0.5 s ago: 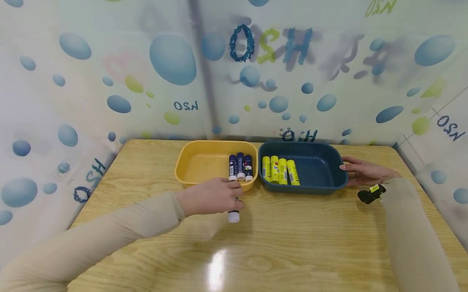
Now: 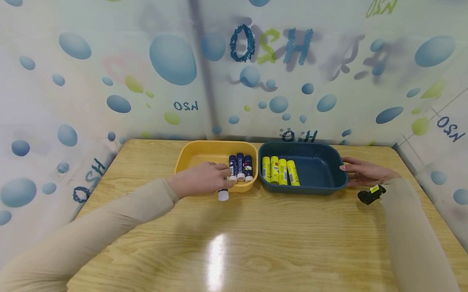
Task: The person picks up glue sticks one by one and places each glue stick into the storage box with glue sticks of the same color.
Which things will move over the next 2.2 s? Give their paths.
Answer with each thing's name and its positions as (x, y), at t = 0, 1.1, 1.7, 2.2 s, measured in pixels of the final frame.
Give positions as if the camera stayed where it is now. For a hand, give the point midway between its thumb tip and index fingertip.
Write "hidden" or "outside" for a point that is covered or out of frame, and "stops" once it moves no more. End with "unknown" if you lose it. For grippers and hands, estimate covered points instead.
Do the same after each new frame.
dark blue glue stick with white end: (223, 191) (221, 172) (225, 172) (225, 173)
left hand: (221, 185) (218, 170) (223, 170) (226, 170)

